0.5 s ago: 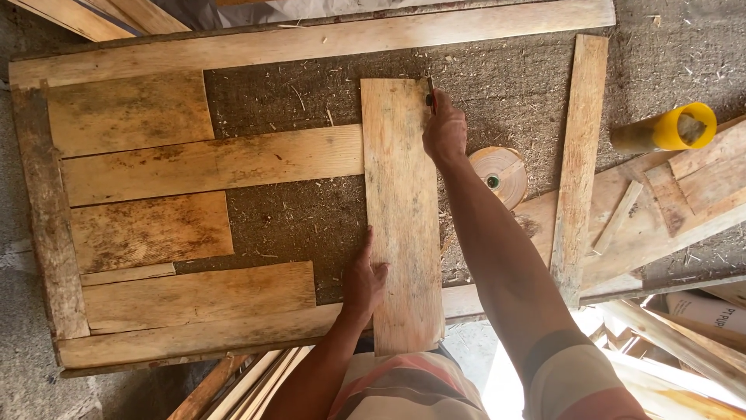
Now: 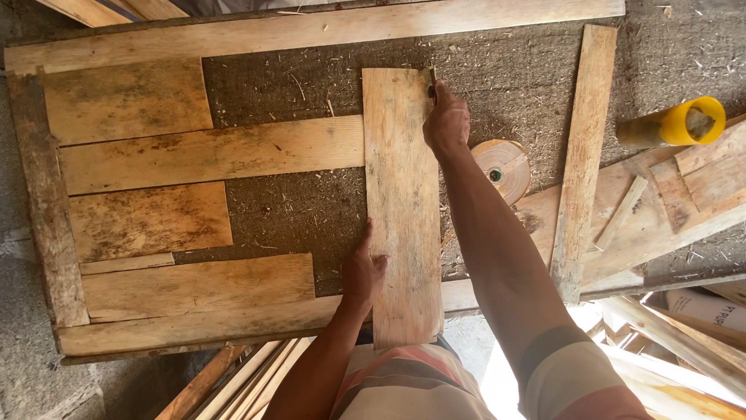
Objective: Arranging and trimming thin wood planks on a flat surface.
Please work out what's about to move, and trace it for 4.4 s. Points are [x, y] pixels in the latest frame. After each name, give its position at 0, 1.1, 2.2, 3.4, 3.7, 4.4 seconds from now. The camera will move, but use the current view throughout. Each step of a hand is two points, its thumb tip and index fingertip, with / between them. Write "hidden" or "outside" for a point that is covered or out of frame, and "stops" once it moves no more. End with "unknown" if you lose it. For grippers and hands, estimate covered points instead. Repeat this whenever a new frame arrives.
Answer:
wide pale wood plank: [403, 208] [402, 201] [398, 198] [398, 192] stops
small utility knife: [432, 87] [432, 92] [428, 117] [427, 139] [427, 150] [427, 168]
right hand: [442, 105]/[436, 87] [443, 113]/[438, 91] [437, 138]/[429, 120] [440, 163]/[432, 139] [439, 174]/[433, 149] [437, 189]/[434, 168]

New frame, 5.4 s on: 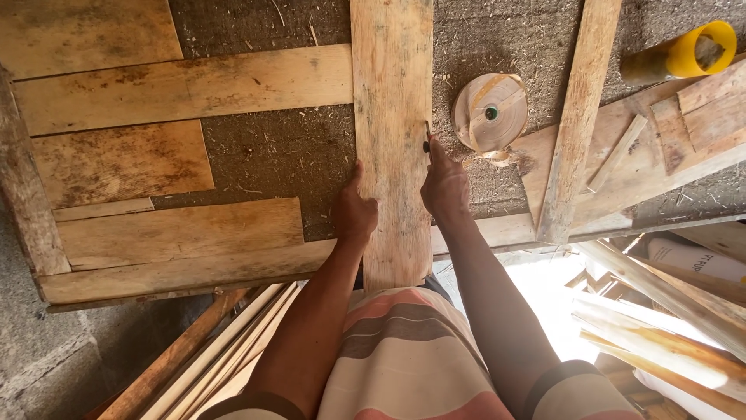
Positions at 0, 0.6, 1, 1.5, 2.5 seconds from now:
wide pale wood plank: [393, 135] [392, 138] [379, 78] [376, 53] [373, 61]
small utility knife: [428, 141] [429, 147] [418, 84] [412, 63] [409, 82]
left hand: [378, 198]/[356, 159] [376, 199]/[354, 159] [368, 144]/[337, 107] [380, 152]/[358, 110] [401, 189]/[387, 133]
right hand: [435, 164]/[434, 142] [436, 171]/[438, 144] [428, 108]/[425, 81] [424, 80]/[417, 60] [424, 112]/[415, 83]

